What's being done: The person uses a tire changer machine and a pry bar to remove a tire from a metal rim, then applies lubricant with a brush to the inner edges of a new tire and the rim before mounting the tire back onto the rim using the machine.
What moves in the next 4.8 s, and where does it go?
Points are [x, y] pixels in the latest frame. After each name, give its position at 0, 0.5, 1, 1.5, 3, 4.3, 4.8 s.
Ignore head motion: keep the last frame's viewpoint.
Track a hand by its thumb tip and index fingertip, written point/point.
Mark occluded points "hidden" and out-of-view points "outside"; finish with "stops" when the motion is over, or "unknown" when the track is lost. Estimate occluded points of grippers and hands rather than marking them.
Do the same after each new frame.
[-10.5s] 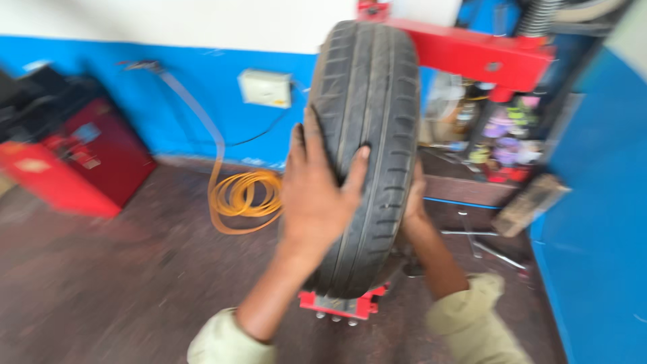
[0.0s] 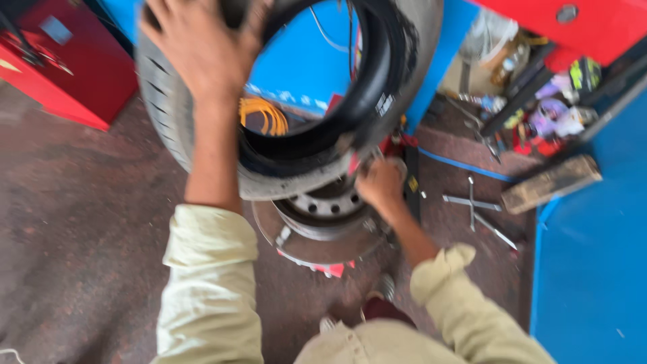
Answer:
Apollo car tire: hidden [310, 70] [318, 76] [314, 71] [304, 220] [294, 191] [267, 197]
red-handled brush: [352, 160] [423, 63] [317, 183] [430, 61] hidden hidden hidden
right hand: [356, 170]/[365, 168] [436, 90]/[426, 89] [335, 187]/[336, 181] [444, 89]/[450, 75] [439, 244]/[426, 232] [406, 213]/[408, 208] [400, 191]/[400, 182]

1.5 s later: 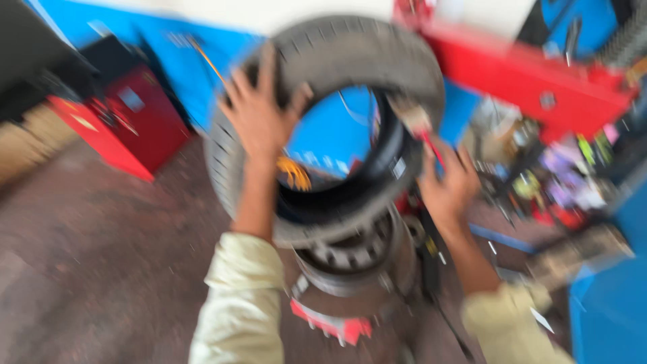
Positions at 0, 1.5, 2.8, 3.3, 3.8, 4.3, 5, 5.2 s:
Apollo car tire: [326, 131] [309, 262] [299, 236] [273, 240] [286, 232] [274, 225] [298, 233] [300, 241]
red-handled brush: [420, 126] hidden hidden hidden [373, 208] [368, 223] [357, 184] [281, 205]
left hand: [309, 88]/[265, 47] outside/[227, 351] [303, 192]/[285, 184] [305, 238]/[293, 229] [313, 273]/[301, 262] [326, 261]/[315, 251] [251, 255]/[233, 246] [228, 271]/[205, 264]
right hand: [432, 148]/[436, 137] [440, 290]/[426, 278] [407, 260]/[408, 255] [401, 238]/[401, 230] [379, 210]/[380, 210] [368, 221]/[370, 221] [371, 193]/[371, 187] [296, 211]/[294, 208]

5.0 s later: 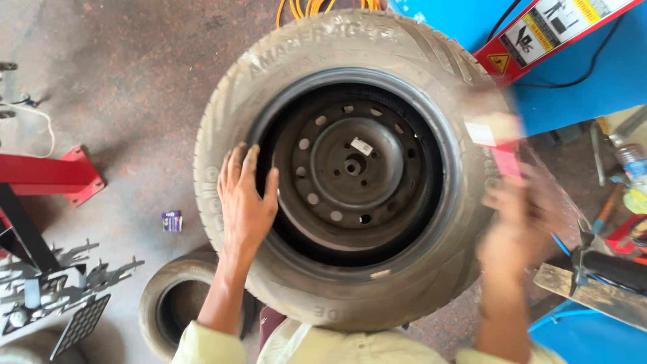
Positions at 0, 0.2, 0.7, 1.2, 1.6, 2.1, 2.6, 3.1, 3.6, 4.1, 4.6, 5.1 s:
Apollo car tire: [354, 170] [352, 184] [317, 183] [301, 168] [300, 174] [307, 181] [298, 175] [296, 165] [304, 167] [306, 164] [297, 161] [288, 162]
red-handled brush: [497, 147] [350, 118] [247, 171] [252, 259] [414, 166] [352, 104] [363, 108] [290, 264] [375, 107] [258, 118] [246, 231] [296, 93]
left hand: [274, 171]/[253, 143] [236, 174]/[209, 148] [211, 177]/[186, 145] [205, 175]/[183, 140] [215, 180]/[186, 140] [215, 181]/[192, 142] [211, 178]/[181, 142] [208, 174]/[173, 140] [213, 175]/[182, 140] [213, 174]/[180, 137] [203, 169]/[173, 135] [198, 171]/[164, 137]
right hand: [515, 178]/[520, 166] [368, 144]/[368, 134] [275, 169]/[276, 158] [262, 278]/[266, 258] [414, 192]/[420, 172] [361, 136]/[346, 106] [371, 165]/[379, 139] [293, 258]/[303, 258] [369, 118]/[364, 121] [290, 119]/[292, 124] [252, 232]/[259, 231] [324, 98]/[323, 115]

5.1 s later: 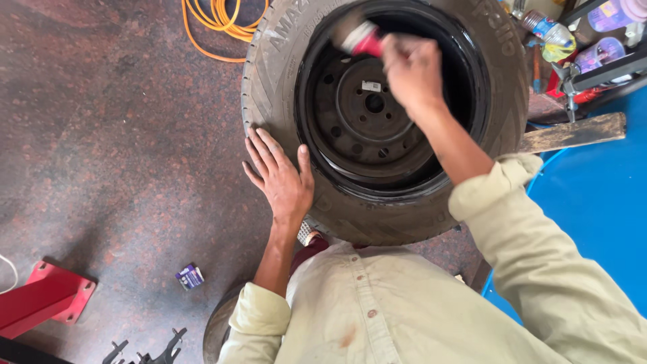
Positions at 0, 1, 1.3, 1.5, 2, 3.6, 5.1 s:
Apollo car tire: [385, 103] [390, 111] [391, 115] [388, 116] [392, 120] [360, 148] [495, 107]
red-handled brush: [366, 40] [452, 184] [445, 34] [414, 36] [360, 48] hidden hidden
left hand: [303, 147]/[257, 130] [306, 152]/[264, 132] [309, 155]/[267, 134] [308, 154]/[267, 134] [307, 153]/[268, 131] [268, 153]/[244, 159] [472, 60]/[498, 25]
right hand: [400, 33]/[395, 52] [460, 186]/[464, 171] [472, 52]/[468, 44] [438, 53]/[432, 45] [390, 61]/[374, 56] [503, 138]/[498, 138] unknown

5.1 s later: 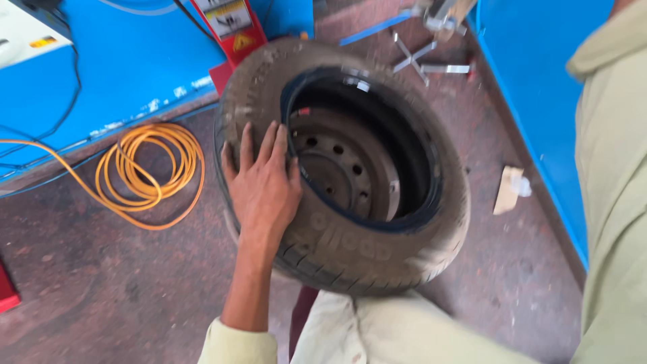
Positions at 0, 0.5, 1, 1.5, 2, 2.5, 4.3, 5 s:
Apollo car tire: [344, 165] [347, 147] [346, 143] [361, 134] [347, 179] [345, 192] [293, 201] [299, 229]
tire changer swing arm with mounting head: hidden hidden [428, 120] [394, 133] stops
left hand: [294, 161]/[279, 125] [330, 138]/[338, 94] [336, 132]/[332, 93] [320, 122]/[318, 78] [339, 186]/[342, 142] [295, 218]/[281, 176] [320, 192]/[301, 166] [383, 263]/[355, 241]

